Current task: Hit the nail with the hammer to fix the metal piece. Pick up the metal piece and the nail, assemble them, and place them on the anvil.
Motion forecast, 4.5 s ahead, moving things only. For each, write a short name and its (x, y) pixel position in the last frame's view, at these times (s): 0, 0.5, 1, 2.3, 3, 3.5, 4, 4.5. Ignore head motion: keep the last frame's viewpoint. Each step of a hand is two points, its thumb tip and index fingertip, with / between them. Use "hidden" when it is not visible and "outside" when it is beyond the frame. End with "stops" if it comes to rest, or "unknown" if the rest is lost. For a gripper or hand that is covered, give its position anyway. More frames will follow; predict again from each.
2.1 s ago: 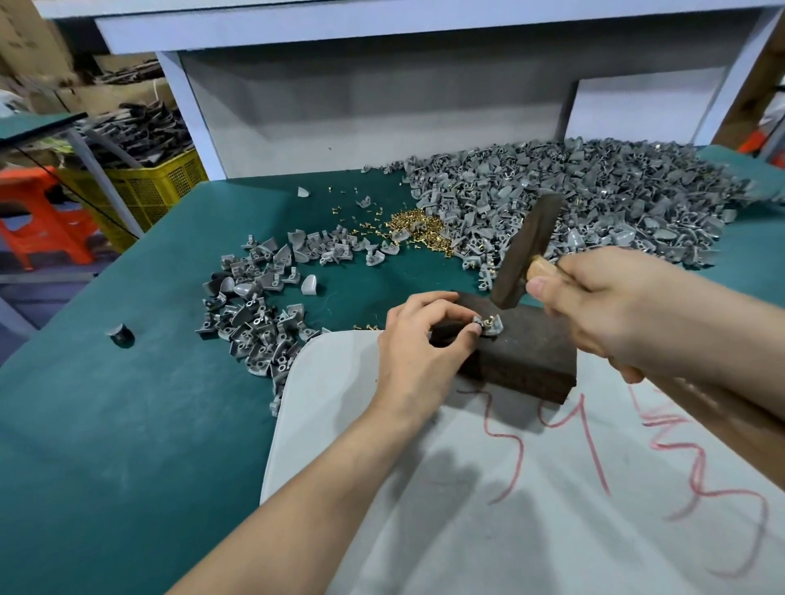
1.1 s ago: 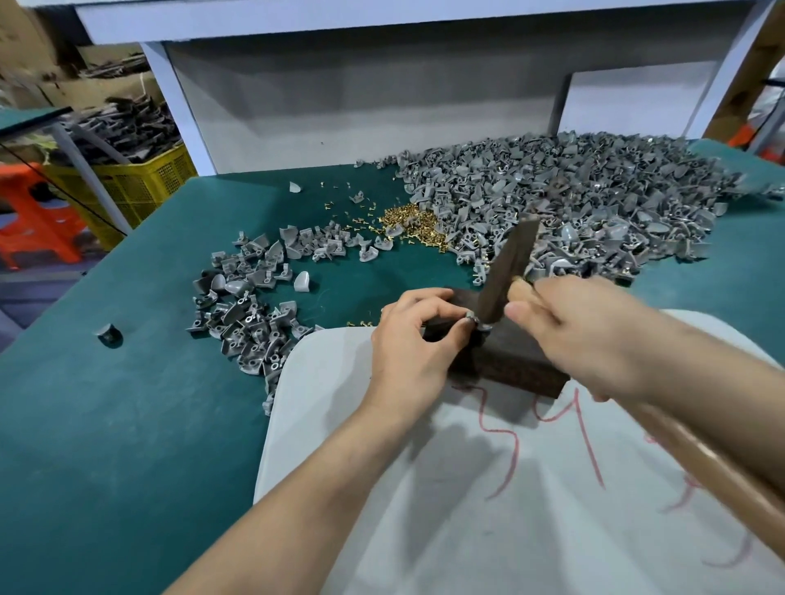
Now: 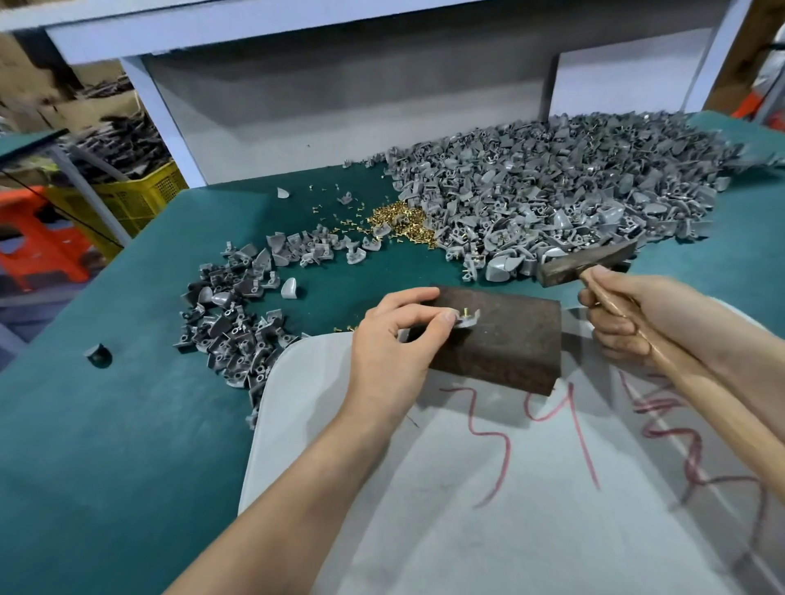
wooden-handled hammer: (687, 372) (674, 394) (653, 408) (615, 380) (619, 391) (652, 443) stops
small grey metal piece: (466, 319) (537, 139) hidden hidden hidden hidden hidden hidden
small grey metal piece: hidden hidden hidden hidden (376, 302) (482, 294) (481, 304) (493, 294)
left hand: (450, 311)/(462, 310) (538, 136)/(549, 151) (308, 288)/(312, 267) (363, 299)/(372, 288) (377, 309)/(385, 310) (504, 297)/(516, 294) (500, 300)/(514, 309) (486, 298)/(512, 254)
right hand: (581, 271)/(584, 305) (569, 280)/(577, 319) (592, 283)/(612, 316) (573, 286)/(595, 319) (574, 291)/(600, 326) (518, 321)/(513, 309) (523, 297)/(515, 311) (516, 302)/(519, 298)

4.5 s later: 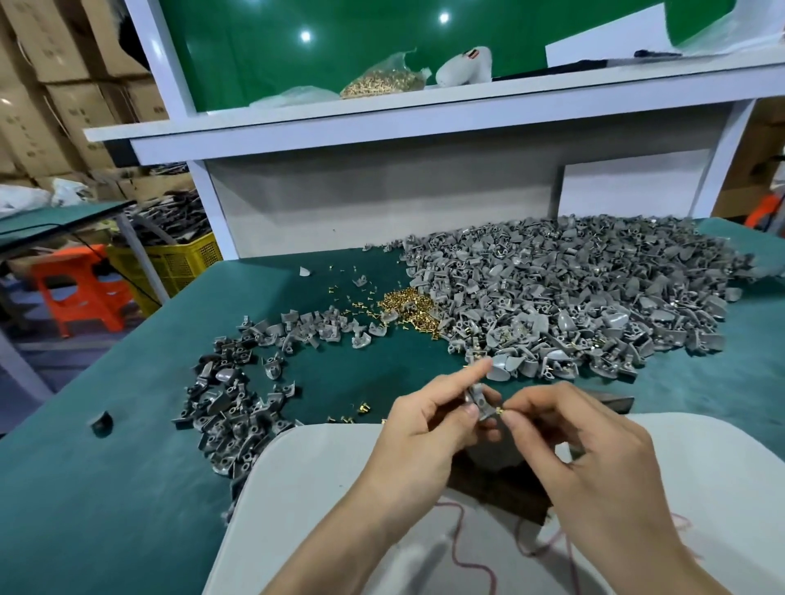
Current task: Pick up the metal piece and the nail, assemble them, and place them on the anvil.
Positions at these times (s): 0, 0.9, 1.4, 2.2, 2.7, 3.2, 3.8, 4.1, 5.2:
small grey metal piece: (481, 402) (497, 405) (498, 399) (492, 395) (502, 405) (504, 409) (497, 398) (503, 403) (504, 411)
small brass nail: (499, 411) (507, 410) (508, 404) (504, 407) (511, 415) (513, 419) (508, 414) (512, 415) (513, 420)
left hand: (475, 405)/(500, 364) (505, 431)/(511, 383) (504, 429)/(508, 380) (497, 420)/(499, 382) (507, 431)/(507, 392) (510, 438)/(510, 396) (504, 428)/(501, 385) (512, 431)/(508, 386) (510, 436)/(511, 401)
right hand: (501, 417)/(503, 414) (501, 419)/(508, 417) (507, 408)/(507, 405) (508, 408)/(503, 405) (511, 414)/(509, 416) (508, 420)/(511, 425) (521, 423)/(501, 407) (524, 418)/(506, 407) (512, 427)/(518, 435)

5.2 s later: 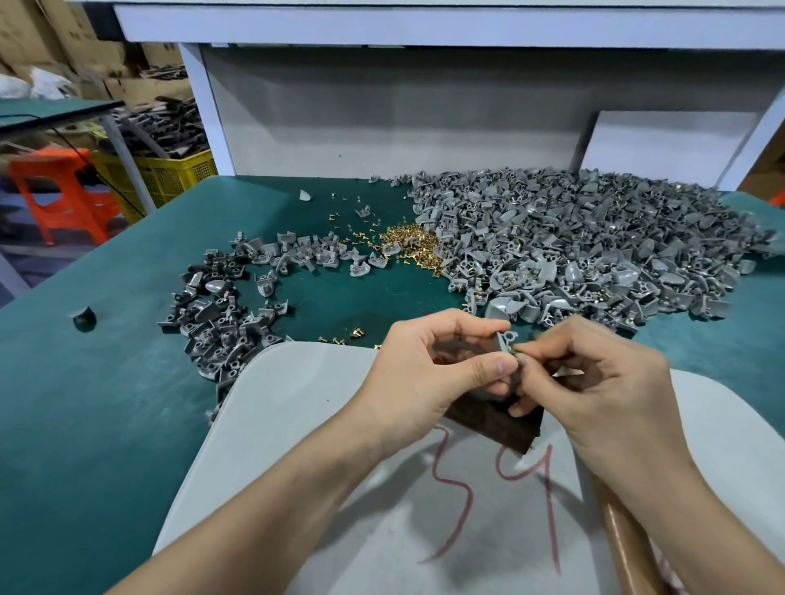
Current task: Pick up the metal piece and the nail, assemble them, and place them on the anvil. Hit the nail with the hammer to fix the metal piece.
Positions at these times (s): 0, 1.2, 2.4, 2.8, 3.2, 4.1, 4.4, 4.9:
wooden-handled hammer: (621, 528) (621, 528) (715, 480) (662, 511) (659, 492) (629, 484) (618, 487) (649, 515)
small grey metal piece: (507, 342) (506, 341) (464, 347) (464, 346) (467, 349) (461, 348) (460, 349) (463, 355)
small brass nail: (514, 352) (516, 349) (466, 341) (466, 340) (470, 343) (464, 342) stops
left hand: (509, 367)/(515, 333) (509, 365)/(513, 332) (452, 342)/(458, 330) (449, 344)/(453, 337) stops
right hand: (511, 360)/(517, 366) (513, 357)/(513, 350) (527, 321)/(550, 334) (504, 318)/(538, 320) (492, 292)/(516, 334) (492, 291)/(503, 333) (482, 295)/(500, 341) (496, 293)/(516, 336)

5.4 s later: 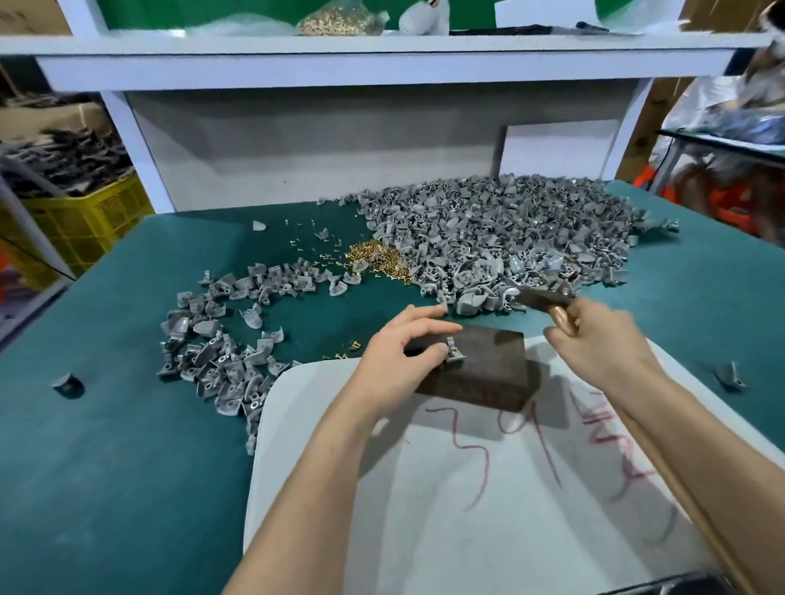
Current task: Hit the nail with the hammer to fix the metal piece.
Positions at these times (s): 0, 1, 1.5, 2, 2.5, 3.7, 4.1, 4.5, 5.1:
wooden-handled hammer: (638, 429) (594, 427) stops
small grey metal piece: (453, 352) (449, 311) (456, 308) (470, 327) (470, 331) (466, 308) stops
small brass nail: (451, 345) (456, 319) (460, 315) hidden hidden (473, 315) stops
left hand: (440, 346)/(463, 331) (451, 321)/(456, 294) (465, 330)/(463, 294) (471, 347)/(473, 305) (472, 351)/(472, 310) (475, 328)/(465, 302) (474, 330)/(472, 300) (472, 333)/(471, 307) (469, 331)/(469, 308)
right hand: (553, 324)/(568, 330) (459, 321)/(456, 322) (457, 315)/(462, 317) (464, 333)/(474, 338) (464, 336)/(474, 341) (466, 314)/(476, 318) (467, 321)/(477, 324) (467, 325)/(479, 331) (467, 320)/(474, 324)

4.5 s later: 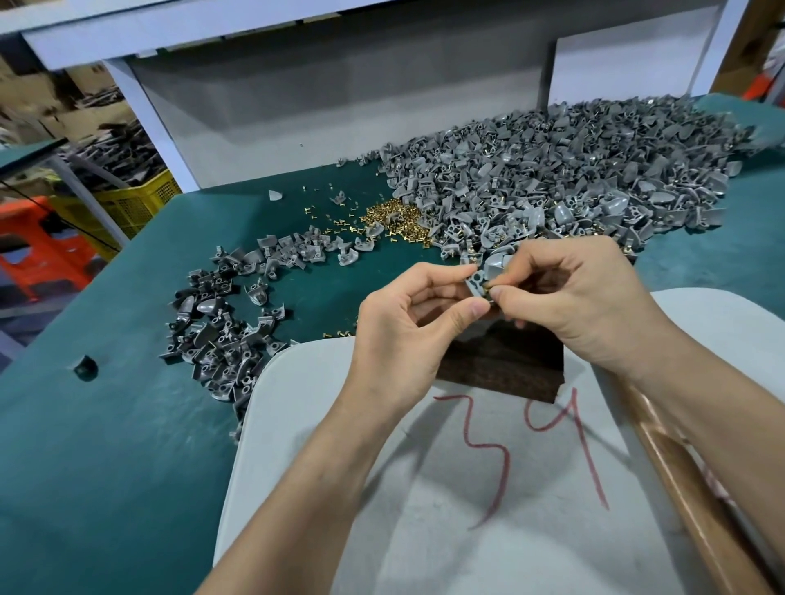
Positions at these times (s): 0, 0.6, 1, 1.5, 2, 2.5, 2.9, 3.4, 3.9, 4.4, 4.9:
wooden-handled hammer: (659, 438) (659, 438) (647, 410) (694, 392) (676, 396) (633, 402) (627, 402) (627, 382) (627, 356) (615, 318) (626, 332)
small grey metal piece: (478, 285) (474, 279) (457, 303) (466, 311) (467, 311) (471, 313) (471, 316) (468, 316) (474, 315) stops
small brass nail: (488, 292) (484, 285) (477, 294) (469, 304) (469, 305) hidden hidden hidden hidden hidden hidden
left hand: (487, 305)/(483, 272) (484, 302)/(480, 273) (462, 306)/(451, 303) (455, 314)/(453, 311) (452, 314)/(454, 312) (464, 323)/(464, 317) stops
right hand: (483, 294)/(495, 302) (482, 289)/(489, 293) (565, 307)/(614, 333) (624, 246)/(617, 269) (505, 276)/(527, 282) (484, 306)/(497, 294) (486, 300)/(499, 294) (488, 295)/(492, 291) (482, 308)/(489, 296) (488, 314)/(494, 309) (485, 312)/(512, 302)

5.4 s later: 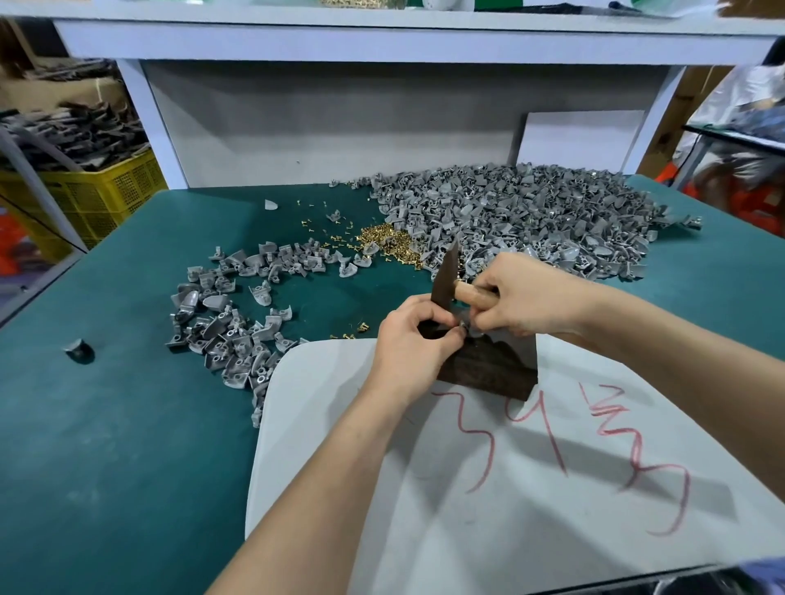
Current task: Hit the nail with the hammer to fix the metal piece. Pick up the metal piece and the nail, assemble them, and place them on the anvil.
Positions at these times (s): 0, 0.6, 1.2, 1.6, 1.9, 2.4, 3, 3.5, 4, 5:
wooden-handled hammer: (583, 343) (634, 393) (652, 378) (639, 373) (610, 381) (591, 410) (589, 405) (588, 406) (641, 385) (634, 382)
right hand: (475, 325)/(491, 323) (496, 294)/(526, 325) (490, 272)/(513, 305) (487, 268)/(512, 305) (497, 300)/(505, 301) (482, 324)/(479, 328) (487, 326)/(481, 329) (484, 323)/(477, 329) (507, 275)/(524, 313) (494, 280)/(519, 313)

